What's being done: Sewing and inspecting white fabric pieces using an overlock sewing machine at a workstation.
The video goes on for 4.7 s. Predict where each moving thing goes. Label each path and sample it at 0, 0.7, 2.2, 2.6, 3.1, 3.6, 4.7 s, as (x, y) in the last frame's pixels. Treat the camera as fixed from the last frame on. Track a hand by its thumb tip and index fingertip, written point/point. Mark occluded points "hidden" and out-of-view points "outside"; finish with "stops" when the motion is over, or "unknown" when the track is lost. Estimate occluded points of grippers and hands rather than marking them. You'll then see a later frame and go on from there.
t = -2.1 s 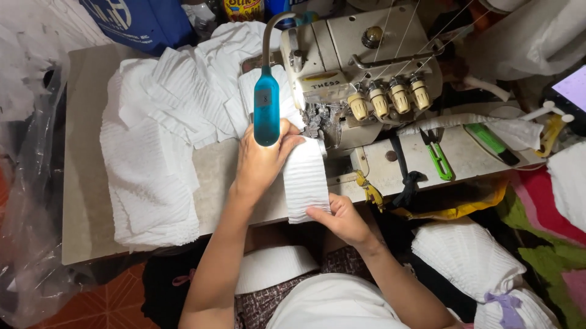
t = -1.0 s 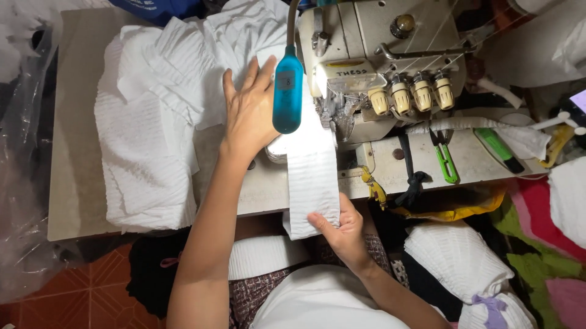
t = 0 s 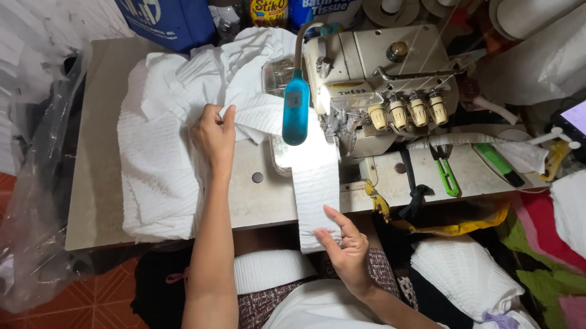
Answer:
white ribbed fabric strip: (314, 174) (315, 160) (273, 93) (273, 93) (273, 93) (273, 93) hidden
white ribbed fabric strip: (271, 269) (271, 269) (303, 234) (322, 188) (326, 181) (319, 186) (315, 188)
left hand: (232, 107)/(222, 115) (236, 269)/(234, 259) (312, 200)/(310, 204) (324, 157)/(318, 153) (320, 163)/(319, 145) (319, 150)/(313, 117) (268, 202)/(273, 205)
right hand: (318, 234)/(326, 209) (327, 205)/(334, 180) (288, 251)/(284, 243) (307, 218)/(303, 216) (311, 212)/(308, 209) (316, 230)/(315, 216) (318, 241)/(325, 219)

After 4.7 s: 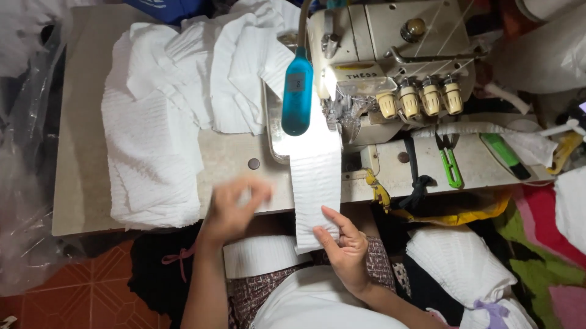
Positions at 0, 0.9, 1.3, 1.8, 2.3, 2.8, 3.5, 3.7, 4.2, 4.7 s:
white ribbed fabric strip: (316, 178) (318, 153) (315, 137) (307, 123) (321, 71) stops
white ribbed fabric strip: (264, 256) (262, 255) (257, 258) (251, 259) (287, 255) (334, 172) (336, 178) (334, 179) (338, 168) (333, 165)
left hand: (265, 191)/(271, 194) (218, 261)/(212, 266) (198, 267)/(200, 271) (185, 267)/(191, 277) (274, 261)/(274, 258) (335, 138)/(325, 141) (330, 171)/(336, 148) (325, 169)/(335, 146) (328, 162)/(335, 139) (319, 158)/(327, 136)
right hand: (317, 232)/(324, 209) (325, 195)/(332, 174) (322, 172)/(326, 150) (318, 158)/(321, 133) (293, 288)/(263, 228) (311, 194)/(323, 205) (313, 207)/(320, 216) (312, 208)/(313, 211) (315, 198)/(313, 191) (312, 192)/(314, 191)

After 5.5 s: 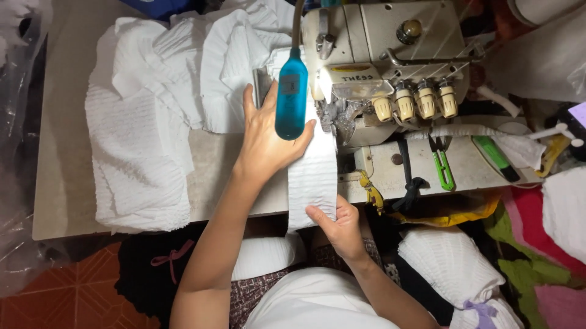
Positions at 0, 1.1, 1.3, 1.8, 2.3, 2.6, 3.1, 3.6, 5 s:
white ribbed fabric strip: (312, 174) (309, 172) (308, 173) (312, 152) (304, 137) (304, 126) (269, 95) (269, 95) hidden
white ribbed fabric strip: (267, 256) (267, 256) (267, 256) (267, 256) (248, 258) (246, 261) (260, 271) (285, 286) (312, 180)
left hand: (311, 121)/(301, 87) (249, 241)/(255, 234) (216, 247)/(212, 243) (220, 259)/(222, 262) (202, 264)/(197, 272) (193, 268)/(196, 280) (233, 258)/(233, 257) (274, 250)/(288, 246) (219, 242)/(215, 234)
right hand: (302, 204)/(308, 201) (313, 221)/(327, 196) (311, 220)/(324, 194) (316, 193)/(325, 169) (315, 167)/(315, 145) (316, 159)/(317, 133) (289, 238)/(275, 207) (282, 256)/(271, 254) (305, 218)/(303, 207)

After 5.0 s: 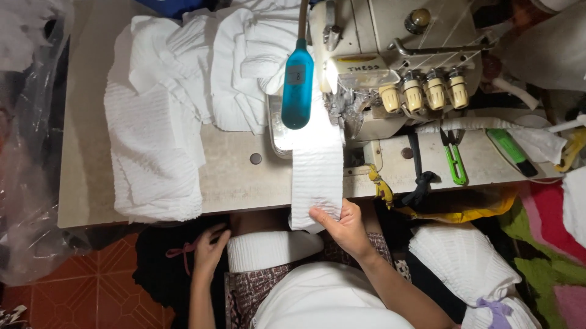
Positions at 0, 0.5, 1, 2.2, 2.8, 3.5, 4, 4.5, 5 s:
white ribbed fabric strip: (317, 174) (313, 173) (315, 170) (311, 148) (310, 127) (314, 85) hidden hidden hidden
white ribbed fabric strip: (273, 249) (273, 249) (261, 250) (233, 269) outside (373, 236) (330, 161) (316, 169) (308, 175)
heap of white fabric pieces: (233, 62) (233, 62) (233, 62) (233, 62) (233, 62) (233, 62) (233, 62) (233, 56) (226, 46)
left hand: (229, 236)/(225, 228) (223, 240)/(226, 238) (199, 255)/(207, 260) (185, 256)/(180, 255) (257, 267)/(257, 264) (356, 205)/(355, 206) (317, 112)/(312, 116) (301, 81)/(303, 45) (192, 42)/(181, 17)
right hand: (311, 213)/(309, 202) (308, 212)/(307, 198) (315, 207)/(330, 180) (320, 171)/(327, 145) (319, 162)/(317, 140) (326, 192)/(329, 168) (309, 188)/(306, 180) (312, 202)/(307, 190) (314, 202)/(312, 187)

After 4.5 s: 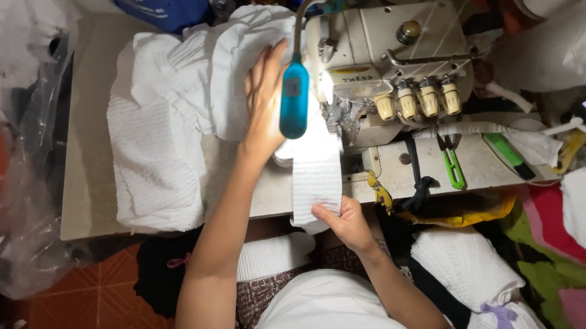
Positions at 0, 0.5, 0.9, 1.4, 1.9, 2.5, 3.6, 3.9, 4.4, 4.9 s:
white ribbed fabric strip: (317, 178) (309, 184) (316, 176) (317, 175) (315, 160) (306, 141) (276, 90) (276, 90) (276, 90) hidden
white ribbed fabric strip: (273, 255) (273, 255) (273, 255) (273, 255) (273, 255) (273, 255) (211, 274) (195, 278) (170, 283) (193, 283)
heap of white fabric pieces: (233, 69) (226, 60) (216, 70) stops
left hand: (300, 91)/(301, 57) (193, 57)/(183, 34) (251, 257)/(259, 243) (227, 252)/(235, 259) (228, 254)/(226, 254) (242, 263)/(241, 263) (177, 263)/(175, 262) (198, 260)/(192, 248) (164, 285)/(153, 289) (179, 291)/(174, 290)
right hand: (314, 209)/(308, 198) (315, 209)/(313, 195) (317, 211)/(320, 192) (321, 210)/(337, 179) (324, 196)/(335, 168) (320, 169)/(324, 146) (231, 271)/(221, 245) (223, 271)/(218, 263) (196, 270)/(194, 268) (217, 304)/(202, 273)

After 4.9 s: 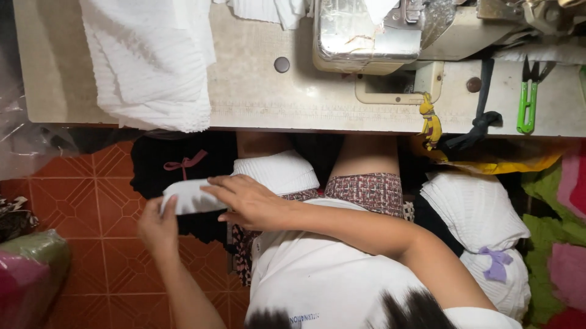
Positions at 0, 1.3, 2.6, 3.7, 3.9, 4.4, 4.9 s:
white ribbed fabric strip: (194, 196) (373, 100) (372, 93) (414, 66) (428, 74) (403, 89) (406, 86)
white ribbed fabric strip: (277, 172) (277, 172) (255, 177) (317, 182) stops
left hand: (176, 199)/(171, 198) (376, 28)/(356, 34) (194, 168)/(194, 165) (402, 109)/(393, 108) (392, 89)/(383, 90) (382, 62)/(376, 58) (380, 58)/(373, 58)
right hand: (219, 221)/(204, 188) (349, 148)/(349, 137) (353, 159)/(385, 122) (387, 98)/(403, 66) (412, 109)/(416, 83) outside outside

